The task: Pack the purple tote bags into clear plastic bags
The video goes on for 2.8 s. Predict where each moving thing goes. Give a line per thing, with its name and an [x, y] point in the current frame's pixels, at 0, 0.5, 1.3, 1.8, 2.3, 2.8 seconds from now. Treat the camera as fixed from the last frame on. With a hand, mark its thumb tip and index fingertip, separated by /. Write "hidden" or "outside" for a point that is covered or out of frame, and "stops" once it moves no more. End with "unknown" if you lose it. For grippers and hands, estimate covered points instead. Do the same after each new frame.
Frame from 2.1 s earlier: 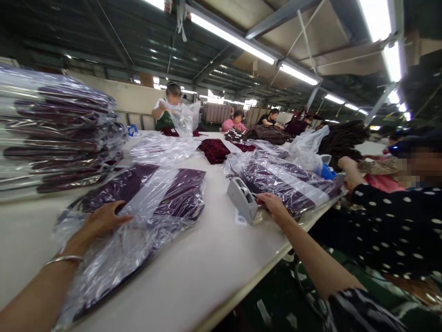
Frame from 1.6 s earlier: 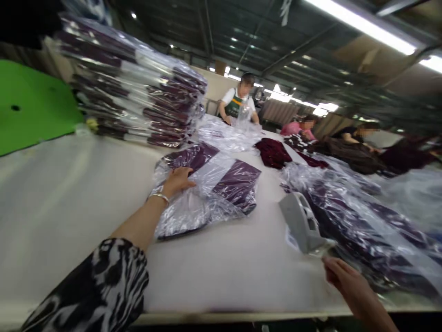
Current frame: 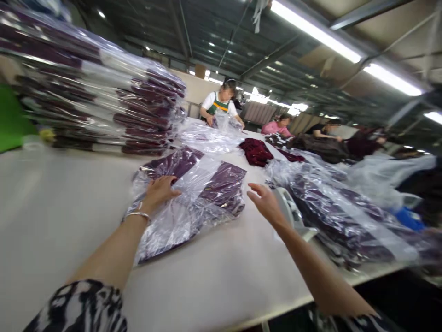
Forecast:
strip of clear tape: hidden hidden [302, 240] [171, 194] [177, 187] hidden
left hand: [179, 191]/[176, 178] [179, 189]/[174, 176] [180, 186]/[179, 179] [174, 201]/[170, 180] [171, 201]/[170, 180] [164, 195]/[161, 177]
right hand: [250, 191]/[249, 185] [306, 216]/[306, 221] [301, 241]/[305, 249] [174, 200]/[181, 198] [177, 193]/[177, 176] [165, 187]/[174, 167]

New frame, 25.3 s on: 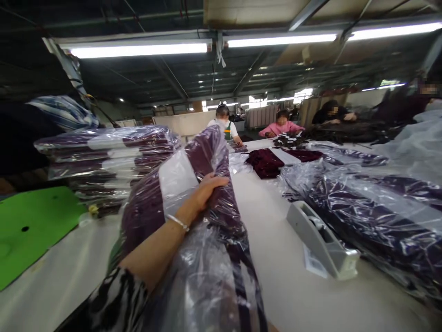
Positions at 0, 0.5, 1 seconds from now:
purple tote bundle with loop handles in clear plastic: hidden [215, 238] [222, 249]

